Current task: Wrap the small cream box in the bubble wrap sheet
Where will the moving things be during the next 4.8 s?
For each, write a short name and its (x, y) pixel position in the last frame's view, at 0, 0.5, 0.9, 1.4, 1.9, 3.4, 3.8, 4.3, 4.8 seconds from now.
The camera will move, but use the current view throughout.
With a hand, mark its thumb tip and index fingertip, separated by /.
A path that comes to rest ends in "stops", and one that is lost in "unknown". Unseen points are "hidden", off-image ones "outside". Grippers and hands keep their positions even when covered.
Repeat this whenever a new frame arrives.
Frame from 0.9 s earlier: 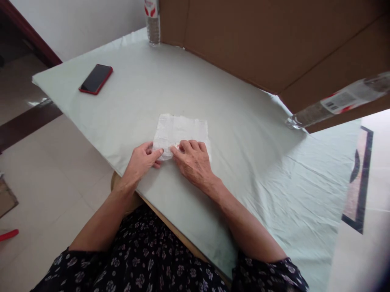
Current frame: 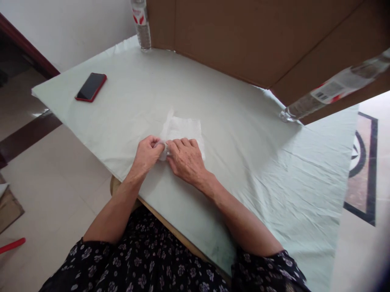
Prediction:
bubble wrap sheet: (182, 135) (184, 135) (184, 138) (186, 138) (183, 136) (178, 136) (176, 136) (178, 141) (180, 153)
left hand: (164, 144)/(162, 146) (170, 147)/(172, 144) (174, 149)/(177, 151) (176, 149)/(179, 147) (177, 148)/(179, 149) (176, 150)/(178, 144) (177, 149)/(182, 141) (176, 150)/(174, 141) (178, 151)/(174, 144)
right hand: (170, 154)/(166, 146) (179, 155)/(171, 145) (200, 143)/(196, 138) (189, 147)/(203, 134) (183, 143)/(194, 126) (185, 133)/(188, 132) (176, 130)/(184, 129) (174, 129)/(175, 129) (180, 150)/(175, 150)

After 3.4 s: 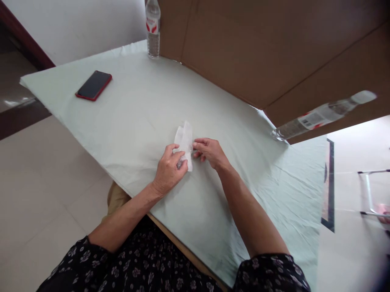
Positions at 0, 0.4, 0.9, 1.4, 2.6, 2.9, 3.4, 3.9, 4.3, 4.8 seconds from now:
bubble wrap sheet: (185, 146) (183, 145) (186, 152) (188, 164) (186, 159) (185, 156) (183, 157) stops
left hand: (182, 159)/(185, 154) (184, 159)/(190, 152) (182, 160)/(182, 151) (185, 161)/(182, 154) (183, 154)/(174, 159) (188, 160)/(183, 142) (184, 159)/(180, 139) (182, 160)/(181, 141) stops
right hand: (191, 143)/(193, 142) (183, 139)/(190, 139) (185, 140)/(184, 139) (189, 161)/(184, 161) (183, 165)/(185, 155) (184, 161)/(186, 152) (184, 160)/(185, 153) (184, 160)/(183, 156) (187, 157)/(185, 155) (185, 141)/(185, 146)

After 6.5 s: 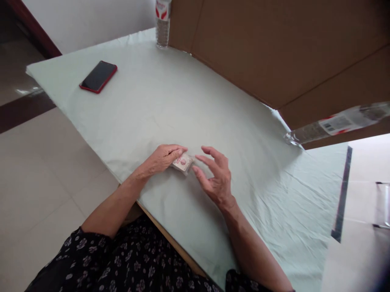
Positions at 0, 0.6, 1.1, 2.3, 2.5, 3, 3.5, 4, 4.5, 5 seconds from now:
left hand: (184, 151)/(188, 153) (178, 144)/(181, 142) (176, 154)/(178, 137) (176, 154)/(179, 137) (178, 156)/(181, 139) (176, 155)/(180, 138) (162, 146)/(171, 140) (161, 145)/(169, 143) (169, 146)/(173, 142) (176, 155)/(180, 143)
right hand: (192, 168)/(192, 156) (184, 170)/(191, 141) (185, 172)/(195, 140) (182, 169)/(195, 139) (181, 166)/(191, 139) (182, 167)/(192, 142) (197, 161)/(201, 142) (209, 154)/(204, 147) (209, 152)/(204, 152) (190, 158)/(186, 157)

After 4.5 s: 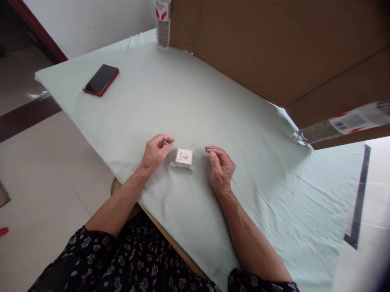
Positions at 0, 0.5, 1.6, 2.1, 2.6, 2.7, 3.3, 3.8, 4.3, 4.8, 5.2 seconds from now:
small cream box with red logo: (184, 157) (183, 157) (179, 160) (168, 172) stops
bubble wrap sheet: (183, 160) (183, 158) (188, 155) (185, 156) (184, 154) (185, 153) (185, 150) (192, 146) (189, 142) (191, 140) (187, 142)
left hand: (170, 146)/(173, 142) (177, 155)/(181, 143) (181, 162)/(187, 138) (180, 151)/(184, 147) (179, 149)/(184, 141) (178, 149)/(183, 139) (175, 144)/(176, 131) (174, 144)/(175, 142) (162, 134)/(158, 136) (172, 144)/(170, 131) (171, 148)/(177, 138)
right hand: (211, 152)/(206, 152) (190, 158)/(186, 157) (200, 130)/(198, 135) (207, 113)/(205, 118) (200, 145)/(199, 149) (203, 143)/(202, 150) (204, 141)/(202, 146) (200, 141)/(197, 144) (212, 136)/(212, 142) (216, 134)/(217, 129) (203, 156)/(196, 146)

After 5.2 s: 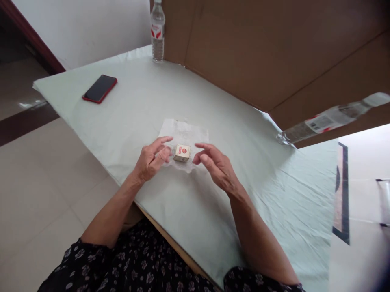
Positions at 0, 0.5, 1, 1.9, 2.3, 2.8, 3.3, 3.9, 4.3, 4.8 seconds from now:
small cream box with red logo: (182, 152) (182, 152) (235, 158) (234, 160) (234, 160) (234, 160) (208, 153) (183, 156) stops
bubble wrap sheet: (183, 144) (180, 154) stops
left hand: (169, 149)/(173, 140) (174, 174)/(175, 165) (175, 175)/(174, 169) (184, 156)/(188, 149) (178, 160)/(180, 143) (175, 174)/(176, 149) (174, 175)/(175, 148) (174, 175)/(176, 146) (174, 175)/(175, 146) (160, 183)/(169, 177)
right hand: (198, 155)/(191, 147) (185, 160)/(184, 145) (231, 161)/(237, 149) (183, 174)/(185, 158) (183, 173)/(185, 158) (216, 161)/(222, 146) (211, 160)/(218, 144) (180, 163)/(180, 146) (181, 163)/(179, 146) (183, 164)/(183, 145)

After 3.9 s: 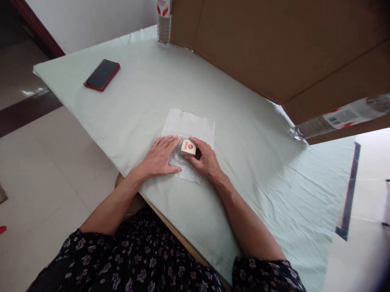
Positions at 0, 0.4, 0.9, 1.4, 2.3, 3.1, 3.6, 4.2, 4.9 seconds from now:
left hand: (179, 168)/(182, 139) (179, 167)/(181, 138) (165, 175)/(174, 170) (174, 158)/(177, 159) (182, 150)/(181, 145) (186, 145)/(183, 147) (185, 146)/(184, 148) (183, 144)/(183, 147) (163, 146)/(160, 137)
right hand: (186, 155)/(186, 138) (186, 156)/(185, 139) (189, 157)/(189, 137) (198, 149)/(193, 139) (198, 149)/(200, 151) (197, 146)/(200, 150) (198, 149)/(201, 152) (190, 155)/(184, 153) (184, 154)/(179, 151)

